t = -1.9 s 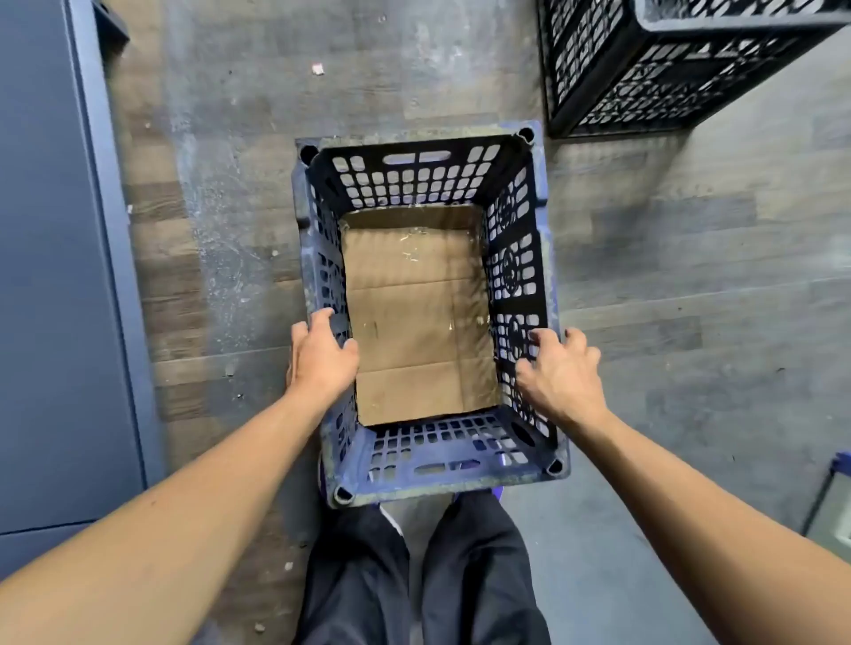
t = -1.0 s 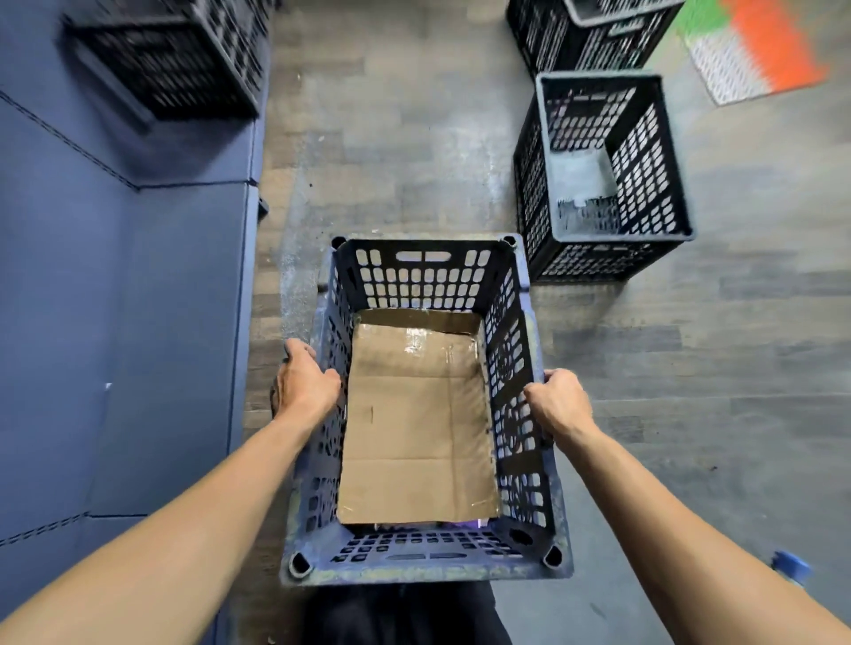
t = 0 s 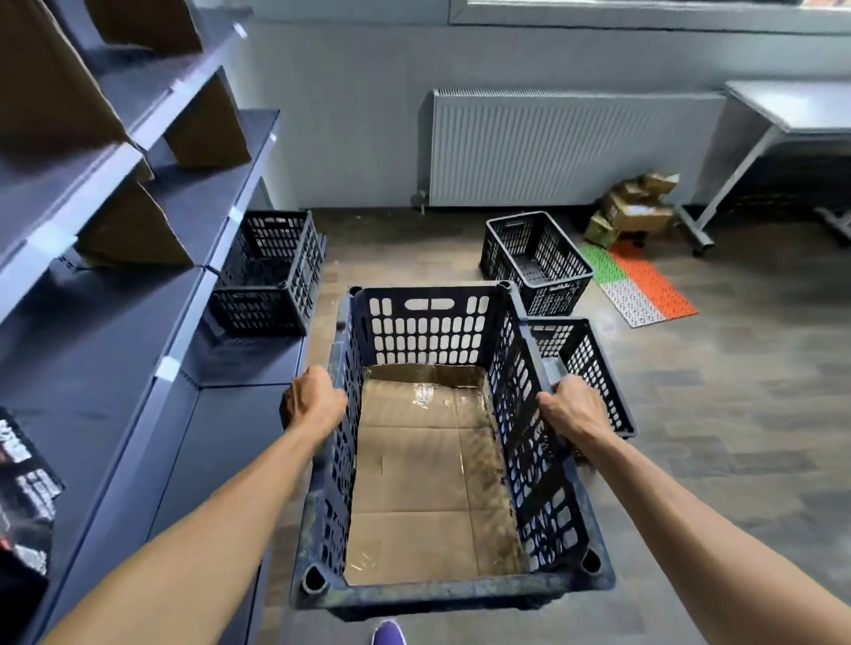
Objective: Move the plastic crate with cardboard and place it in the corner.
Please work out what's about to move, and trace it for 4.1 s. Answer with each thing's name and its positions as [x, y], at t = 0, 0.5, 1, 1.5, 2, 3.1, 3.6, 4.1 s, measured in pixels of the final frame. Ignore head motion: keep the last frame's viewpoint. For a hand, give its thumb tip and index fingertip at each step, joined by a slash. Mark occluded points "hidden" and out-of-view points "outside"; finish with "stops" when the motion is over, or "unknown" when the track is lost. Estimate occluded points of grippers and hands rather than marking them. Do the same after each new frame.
dark blue plastic crate with cardboard: [441, 448] [442, 366] [453, 289] [414, 234] [406, 184] [385, 124] [383, 110] [390, 107]
left hand: [325, 395]/[325, 396] [333, 322]/[332, 315] [352, 254]/[351, 244] [333, 209]/[330, 193] [337, 157]/[333, 146] [333, 112]/[329, 106] [334, 101]/[329, 94] [347, 107]/[343, 111]
right hand: [547, 400]/[551, 408] [536, 323]/[546, 323] [529, 243]/[537, 248] [487, 201]/[491, 199] [470, 162]/[476, 157] [429, 104]/[430, 108] [421, 90]/[421, 97] [414, 88]/[416, 94]

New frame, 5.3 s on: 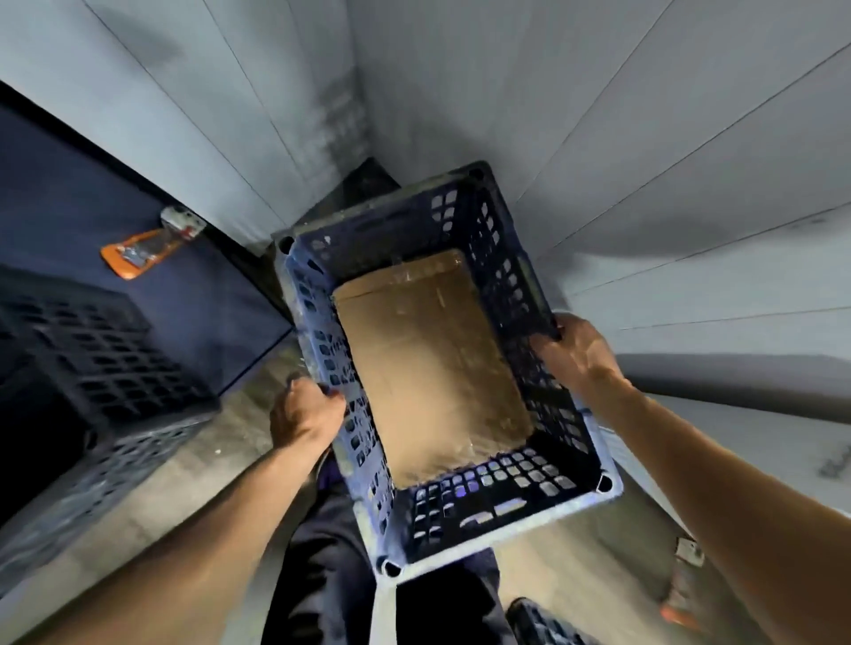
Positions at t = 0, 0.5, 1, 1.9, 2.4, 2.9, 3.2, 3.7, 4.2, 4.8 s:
dark blue plastic crate with cardboard: [439, 366] [439, 345] [434, 342] [443, 311] [449, 305] [445, 306] [448, 315] [450, 312] [479, 310] [479, 310]
left hand: [333, 393]/[330, 401] [360, 366]/[353, 374] [406, 370]/[377, 376] [408, 429]/[414, 411] [451, 429]/[438, 408] [460, 431]/[446, 415] [453, 436]/[445, 416] [446, 435]/[449, 414] [462, 488]/[466, 465] outside
right hand: [529, 339]/[533, 337] [503, 295]/[512, 294] [485, 373]/[491, 360] [421, 474]/[431, 441] [476, 464]/[472, 432] [495, 462]/[482, 434] [490, 465]/[478, 435] [486, 476]/[484, 445] [498, 522]/[500, 494] outside

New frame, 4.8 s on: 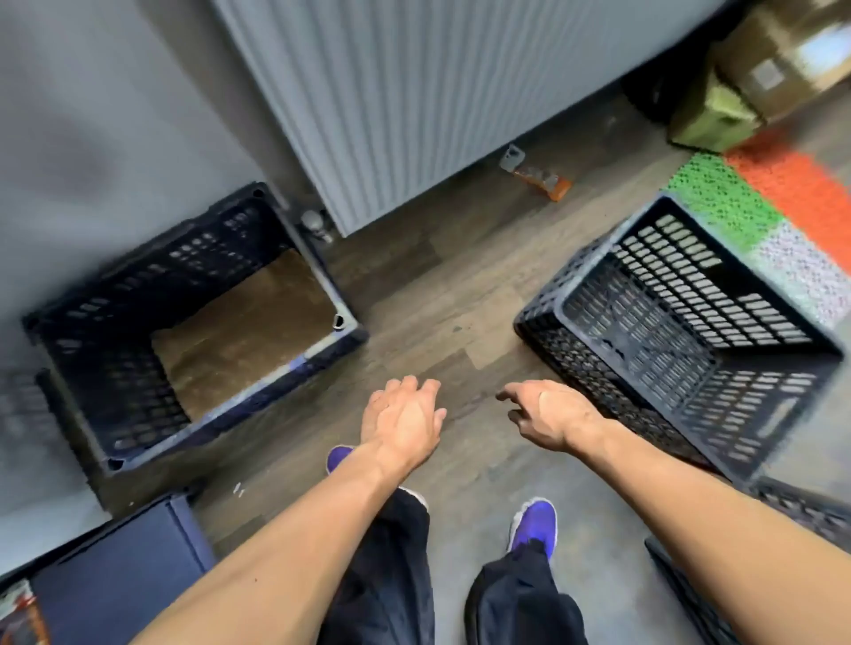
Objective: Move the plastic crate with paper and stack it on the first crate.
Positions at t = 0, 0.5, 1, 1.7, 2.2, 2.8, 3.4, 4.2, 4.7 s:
black plastic crate with paper: [785, 545] [785, 545] [785, 545] [785, 545] [785, 545] [787, 596] [810, 642] outside [690, 549]
left hand: [444, 405]/[434, 382] [726, 537]/[705, 492] outside/[829, 612] outside outside outside outside outside outside
right hand: [511, 411]/[499, 390] [740, 531]/[723, 490] outside outside outside outside outside outside outside

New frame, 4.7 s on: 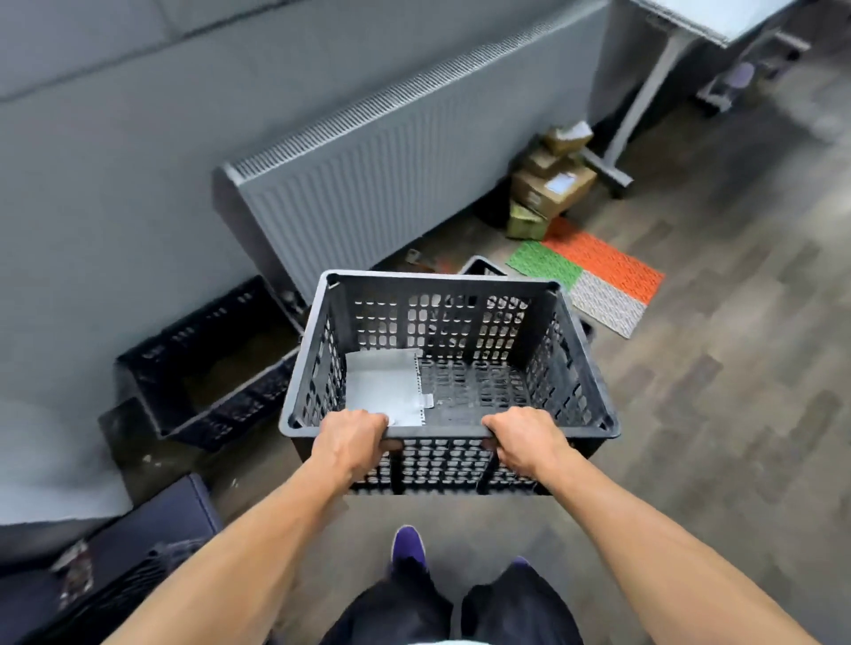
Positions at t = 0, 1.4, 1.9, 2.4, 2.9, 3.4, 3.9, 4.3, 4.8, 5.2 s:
black plastic crate with paper: [445, 379] [199, 310] [155, 306] [160, 307] [178, 318] [178, 317] [164, 313] [173, 306] stops
left hand: [404, 438]/[373, 435] [162, 383]/[160, 386] [98, 382]/[102, 378] [124, 370]/[122, 365] [155, 384]/[153, 379] [157, 392]/[161, 389] [144, 387]/[148, 386] [153, 374]/[157, 373] [151, 385]/[156, 384] [151, 384]/[153, 384]
right hand: [499, 435]/[495, 436] [248, 314]/[260, 312] [197, 317]/[200, 319] [205, 321]/[205, 322] [221, 335]/[218, 339] [226, 340]/[209, 346] [217, 335]/[199, 340] [219, 331]/[204, 333] [223, 331]/[204, 337] [221, 335]/[203, 341]

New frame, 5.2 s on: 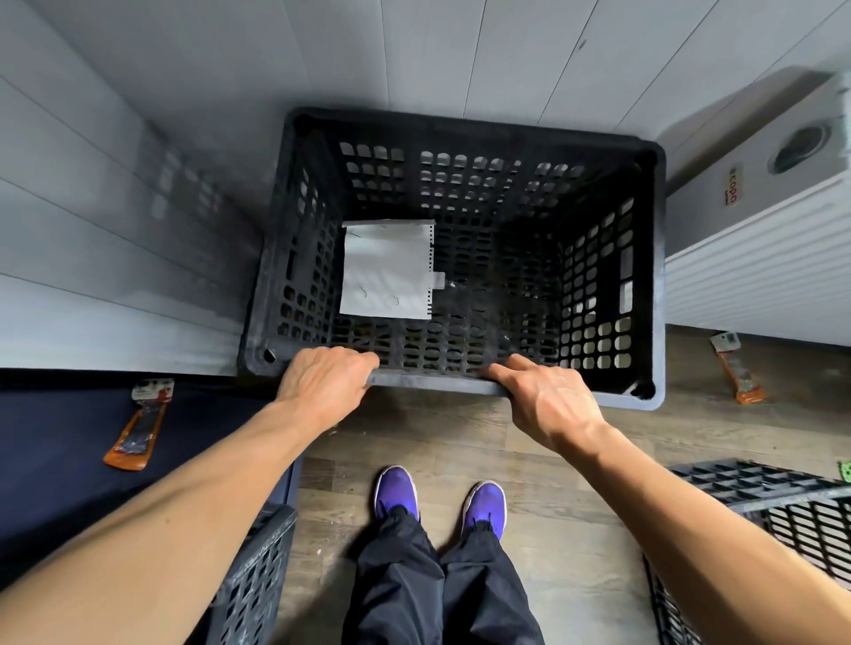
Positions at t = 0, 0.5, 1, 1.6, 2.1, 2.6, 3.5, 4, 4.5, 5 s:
black plastic crate with paper: [457, 261] [457, 258] [461, 239] [430, 215] [424, 218] [427, 223] [456, 226] [495, 233] [491, 228] [484, 237]
left hand: [364, 373]/[366, 370] [381, 373]/[370, 370] [426, 391]/[423, 363] [503, 391]/[497, 380] [507, 383]/[489, 384] [503, 392]/[487, 391] [374, 385]/[378, 371] [303, 376]/[315, 378] [308, 374]/[317, 384] [394, 390]/[374, 375]
right hand: [510, 386]/[476, 366] [503, 383]/[479, 363] [500, 395]/[494, 372] [581, 407]/[568, 385] [593, 398]/[590, 398] [587, 409]/[586, 413] [466, 406]/[462, 383] [385, 388]/[402, 378] [384, 389]/[404, 382] [403, 388]/[420, 383]

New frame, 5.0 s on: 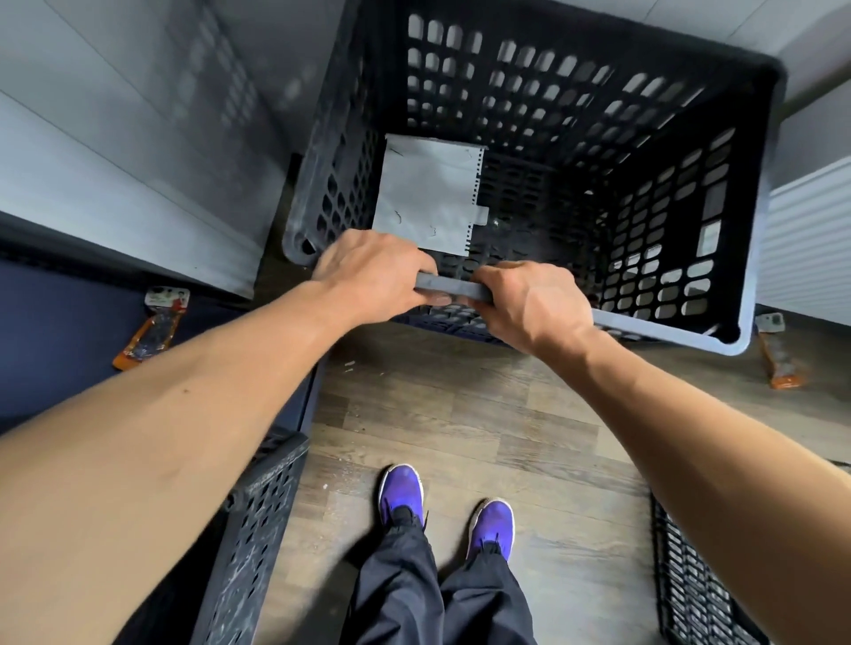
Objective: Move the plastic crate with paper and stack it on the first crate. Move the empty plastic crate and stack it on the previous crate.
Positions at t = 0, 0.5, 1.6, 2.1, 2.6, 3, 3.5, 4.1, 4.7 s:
black plastic crate with paper: [532, 180] [514, 171] [421, 184] stops
empty black plastic crate: [711, 585] [711, 585] [711, 585] [711, 585] [711, 585] [711, 585] [751, 551] [774, 559] [720, 589]
left hand: [455, 295]/[429, 281] [481, 306]/[452, 290] [607, 364]/[610, 293] [748, 526]/[768, 460] outside outside [754, 586]/[766, 581] [812, 595]/[804, 587] outside
right hand: [465, 294]/[482, 293] [550, 319]/[559, 313] [667, 396]/[698, 321] [779, 556]/[786, 500] outside outside outside outside outside

